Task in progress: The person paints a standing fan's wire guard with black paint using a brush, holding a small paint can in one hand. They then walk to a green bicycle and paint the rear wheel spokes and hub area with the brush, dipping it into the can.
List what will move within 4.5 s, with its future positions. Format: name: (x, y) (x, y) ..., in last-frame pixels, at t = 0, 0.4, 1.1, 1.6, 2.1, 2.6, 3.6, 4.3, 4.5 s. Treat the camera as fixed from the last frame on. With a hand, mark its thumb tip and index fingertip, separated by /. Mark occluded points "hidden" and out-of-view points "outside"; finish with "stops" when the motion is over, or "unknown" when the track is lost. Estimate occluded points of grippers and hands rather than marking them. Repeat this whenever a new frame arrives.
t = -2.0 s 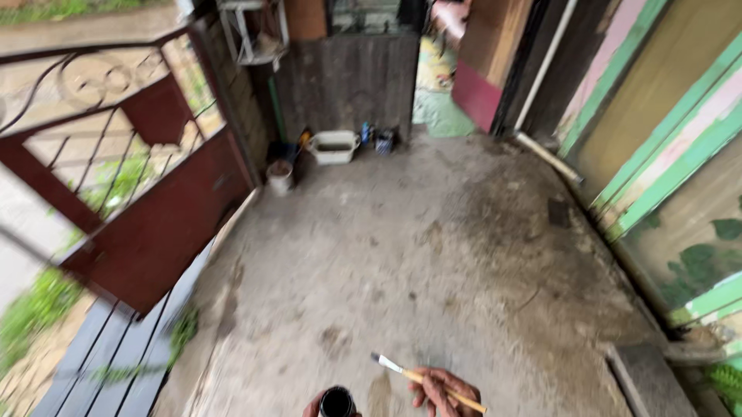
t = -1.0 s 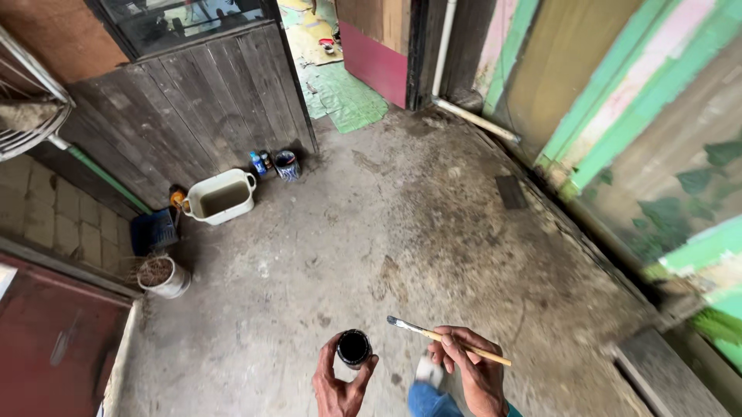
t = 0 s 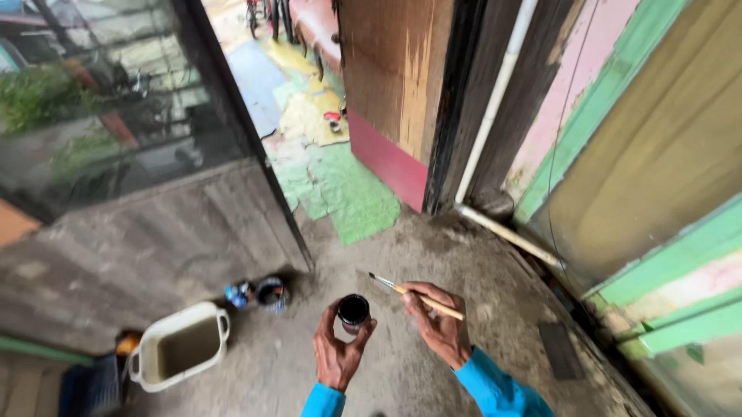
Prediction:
small can of black paint: (354, 312) (345, 209) (329, 99) (299, 60) (265, 40) (235, 24) (209, 5) outside outside
wooden-handled paintbrush: (417, 297) (397, 190) (363, 79) (327, 43) (276, 23) (241, 14) (224, 4) outside outside
left hand: (372, 320)/(344, 300) (360, 215)/(339, 203) (341, 99)/(323, 96) (308, 61)/(292, 58) (275, 41)/(259, 38) (245, 24)/(230, 21) (217, 4)/(205, 3) outside outside
right hand: (408, 296)/(404, 285) (391, 188)/(389, 184) (359, 78)/(357, 78) (324, 42)/(321, 44) (275, 23)/(271, 24) (241, 14)/(235, 15) (222, 1)/(220, 5) outside outside

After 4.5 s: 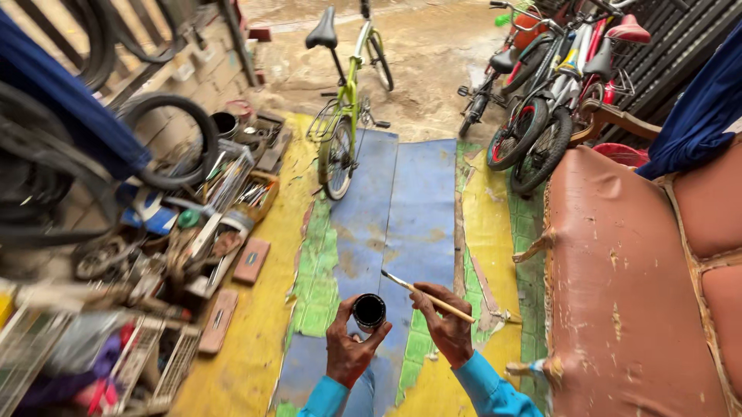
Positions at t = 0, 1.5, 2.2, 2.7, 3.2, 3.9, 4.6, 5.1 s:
small can of black paint: (369, 312) (375, 125) (360, 163) (351, 159) (345, 158) stops
wooden-handled paintbrush: (428, 297) (400, 112) (382, 130) (365, 116) (359, 116) stops
left hand: (388, 324)/(365, 298) (385, 127)/(367, 120) (368, 164)/(353, 157) (359, 160)/(345, 156) (354, 160)/(338, 155) stops
right hand: (418, 297)/(417, 286) (394, 112)/(392, 111) (378, 131)/(376, 129) (362, 115)/(361, 112) stops

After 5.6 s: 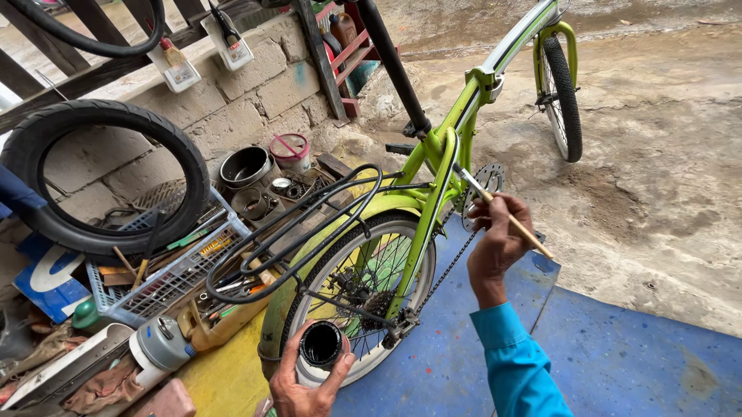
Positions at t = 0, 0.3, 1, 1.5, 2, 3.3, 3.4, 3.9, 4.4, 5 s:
small can of black paint: (321, 344) (297, 358) (254, 384) (251, 390) (319, 410) (314, 393) (315, 395) (329, 398) (337, 400) (341, 401)
wooden-handled paintbrush: (503, 212) (486, 243) (427, 339) (393, 365) (373, 376) (399, 359) (400, 362) (395, 378) (372, 382) (364, 380)
left hand: (347, 358)/(317, 322) (323, 367)/(296, 335) (280, 395)/(253, 363) (280, 402)/(255, 373) outside/(312, 390) (338, 412)/(313, 379) (338, 412)/(313, 378) outside/(324, 378) outside/(330, 378) outside/(333, 377)
right hand: (497, 201)/(494, 196) (478, 234)/(471, 228) (434, 337)/(418, 325) (371, 358)/(364, 344) (341, 384)/(341, 373) (365, 370)/(366, 359) (367, 371)/(366, 359) (365, 389)/(363, 378) (347, 399)/(344, 390) (343, 400)/(340, 391)

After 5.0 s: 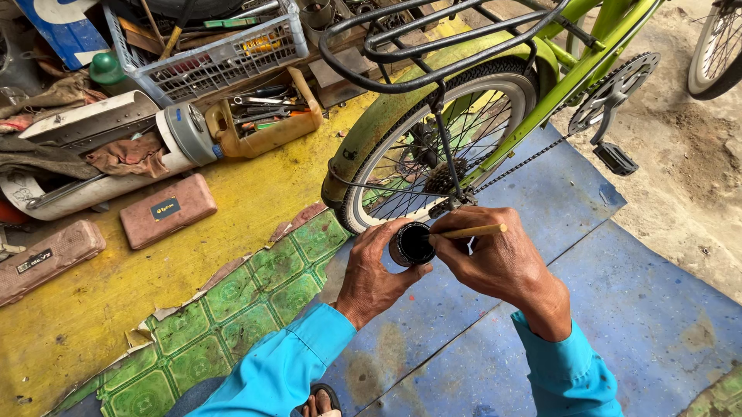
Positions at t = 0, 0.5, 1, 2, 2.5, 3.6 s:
small can of black paint: (413, 244) (413, 247) (394, 225) (363, 202) stops
wooden-handled paintbrush: (466, 232) (469, 232) (497, 214) (501, 176) (496, 181) (499, 176)
left hand: (431, 270)/(411, 220) (431, 272)/(411, 222) (417, 248)/(389, 207) (391, 225)/(369, 189) stops
right hand: (435, 244)/(432, 234) (436, 242)/(433, 233) (460, 213)/(461, 209) (492, 163)/(486, 152) (489, 167)/(482, 157) (489, 163)/(484, 150)

